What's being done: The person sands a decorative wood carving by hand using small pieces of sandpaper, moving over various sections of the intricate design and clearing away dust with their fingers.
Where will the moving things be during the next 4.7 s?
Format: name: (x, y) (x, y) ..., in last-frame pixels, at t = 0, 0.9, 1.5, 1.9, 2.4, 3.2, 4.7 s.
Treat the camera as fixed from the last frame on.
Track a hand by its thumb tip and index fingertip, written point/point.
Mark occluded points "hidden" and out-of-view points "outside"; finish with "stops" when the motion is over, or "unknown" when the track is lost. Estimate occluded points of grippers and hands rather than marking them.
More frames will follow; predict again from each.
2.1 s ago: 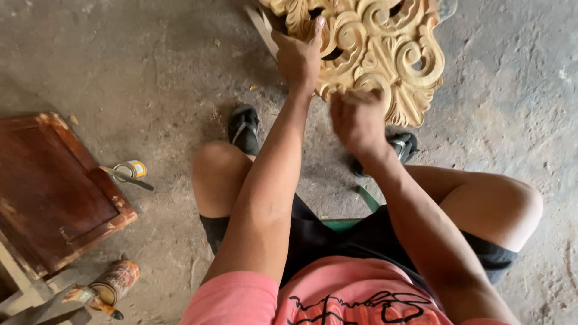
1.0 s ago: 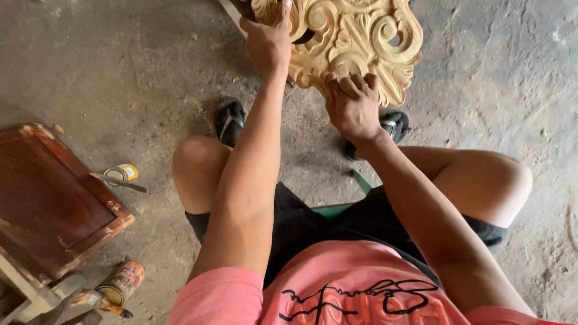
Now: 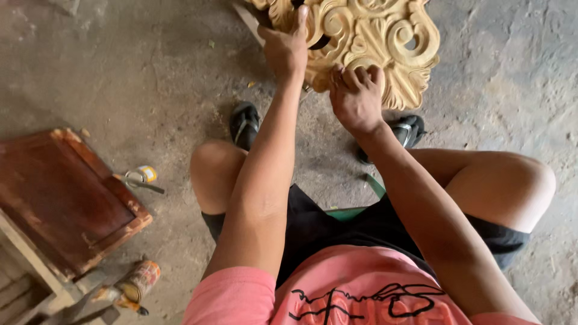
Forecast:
small piece of sandpaper: (336, 71) (350, 105) hidden hidden hidden (373, 57) (335, 124)
left hand: (302, 14)/(262, 29) (309, 2)/(262, 15) (309, 6)/(267, 23) outside/(257, 13) (305, 4)/(265, 19) outside/(266, 12) (329, 149)/(345, 140)
right hand: (333, 80)/(334, 63) (347, 116)/(348, 95) (348, 89)/(351, 71) (356, 72)/(357, 78) (349, 65)/(362, 78) (371, 61)/(372, 56) (334, 127)/(340, 120)

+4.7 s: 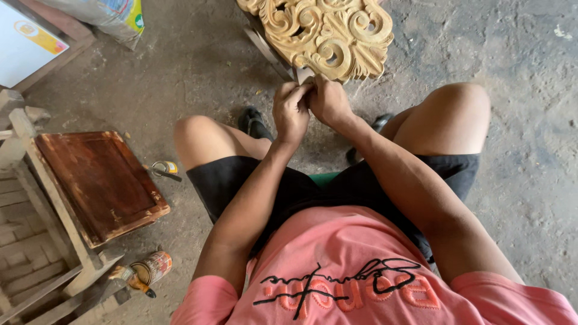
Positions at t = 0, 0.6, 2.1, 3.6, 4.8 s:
carved wooden panel: (325, 25) (325, 25) (309, 23) (311, 23) (316, 17)
small piece of sandpaper: (305, 79) (319, 76) (325, 52) hidden hidden
left hand: (301, 96)/(309, 83) (327, 94)/(320, 57) (329, 63)/(328, 57) (333, 54)/(340, 41) (334, 76)/(337, 71)
right hand: (309, 86)/(314, 80) (324, 69)/(324, 39) (340, 40)/(379, 23) (349, 38)/(386, 22) (353, 31)/(390, 17)

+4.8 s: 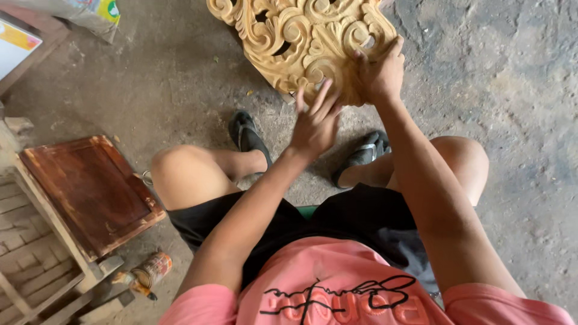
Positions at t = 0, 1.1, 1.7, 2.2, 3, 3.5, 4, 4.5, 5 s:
carved wooden panel: (314, 32) (310, 38) (314, 36) (308, 35) (301, 37) (303, 27) (302, 21) stops
small piece of sandpaper: hidden (322, 99) (308, 91) (296, 84) (348, 69) hidden hidden hidden hidden
left hand: (332, 117)/(336, 109) (326, 106)/(327, 96) (307, 49)/(302, 46) (304, 85)/(302, 90) (268, 33)/(223, 40) (263, 30)/(237, 45) (264, 27)/(245, 45) (267, 26)/(253, 44) (269, 28)/(255, 46)
right hand: (357, 54)/(403, 36) (355, 55)/(398, 36) (356, 56)/(400, 36) (351, 54)/(404, 30) (344, 69)/(348, 63) (315, 37)/(316, 45) (321, 55)/(323, 60) (326, 43)/(330, 56) (333, 28)/(333, 41)

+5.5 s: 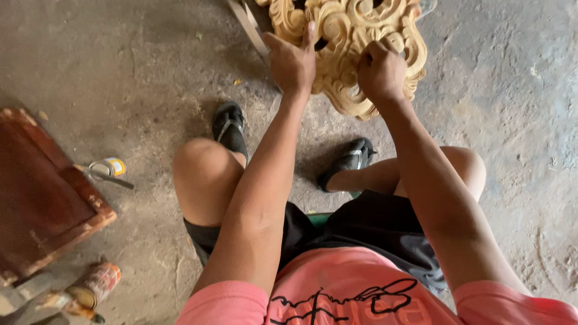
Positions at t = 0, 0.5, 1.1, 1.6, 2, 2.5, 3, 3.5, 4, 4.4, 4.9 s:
carved wooden panel: (352, 32) (356, 29) (356, 31) (357, 31) (354, 32) (356, 27) (357, 32) (358, 34) (386, 24) (377, 21) (368, 19)
small piece of sandpaper: hidden hidden hidden hidden hidden hidden hidden (403, 93) (369, 95) (335, 7) hidden
left hand: (313, 21)/(280, 33) (313, 17)/(280, 30) (313, 20)/(283, 34) (316, 22)/(279, 32) (312, 24)/(276, 35) (312, 19)/(281, 31) (315, 21)/(277, 32) (312, 33)/(265, 19) (382, 119)/(387, 92) (343, 21)/(337, 4) (340, 2)/(336, 2)
right hand: (369, 50)/(367, 60) (362, 61)/(362, 68) (367, 55)/(363, 64) (363, 61)/(360, 72) (354, 57)/(354, 74) (371, 48)/(365, 61) (356, 75)/(360, 78) (404, 95)/(407, 96) (387, 93)/(388, 81) (345, 106)/(372, 64) (332, 120)/(359, 58)

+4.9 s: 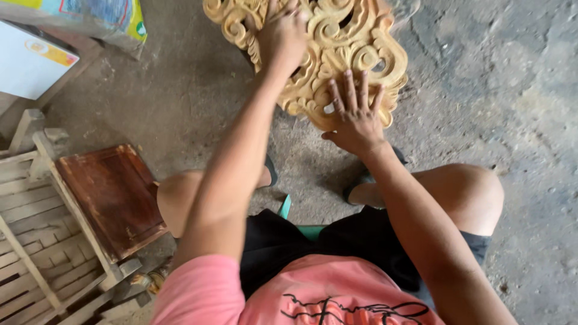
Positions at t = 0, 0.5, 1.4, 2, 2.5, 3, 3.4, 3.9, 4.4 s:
carved wooden panel: (325, 47) (325, 48) (325, 54) (313, 57) (314, 55) (319, 60) (317, 67) (310, 86) (310, 86)
small piece of sandpaper: hidden hidden hidden hidden (286, 86) (271, 88) (273, 139) (294, 139) (302, 136)
left hand: (305, 37)/(309, 35) (309, 29)/(307, 27) (280, 19)/(277, 30) (269, 64)/(270, 62) (295, 85)/(297, 76) (273, 89)/(275, 91) (263, 128)/(275, 129) (295, 148)/(272, 120) (304, 143)/(304, 132)
right hand: (323, 140)/(333, 80) (321, 138)/(329, 80) (323, 131)/(333, 76) (321, 134)/(329, 77) (320, 136)/(328, 80) (325, 134)/(333, 79) (322, 135)/(330, 90) (296, 150)/(305, 138) (307, 157)/(299, 140)

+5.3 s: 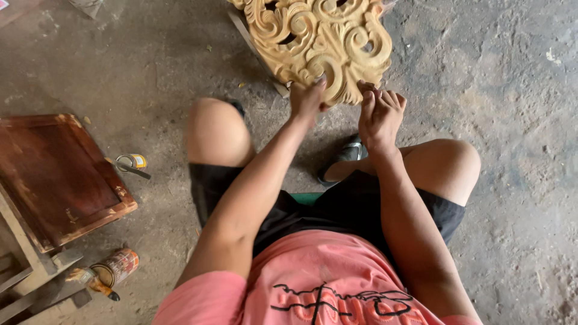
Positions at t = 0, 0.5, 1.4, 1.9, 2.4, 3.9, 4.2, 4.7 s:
carved wooden panel: (321, 34) (313, 37) (323, 32) (323, 21) (310, 26) (306, 15) (314, 16) (309, 22)
small piece of sandpaper: (366, 88) (329, 64) hidden hidden hidden hidden hidden hidden
left hand: (323, 74)/(322, 87) (315, 99)/(303, 102) (330, 100)/(314, 102) (279, 55)/(265, 69) (276, 40)/(277, 65) (273, 33)/(276, 54) (269, 39)/(280, 57) (268, 44)/(285, 64)
right hand: (370, 92)/(360, 83) (332, 64)/(326, 64) (287, 48)/(302, 15) (302, 65)/(316, 26) (303, 24)/(299, 15) (310, 51)/(323, 60) (306, 55)/(313, 62) (291, 49)/(297, 54)

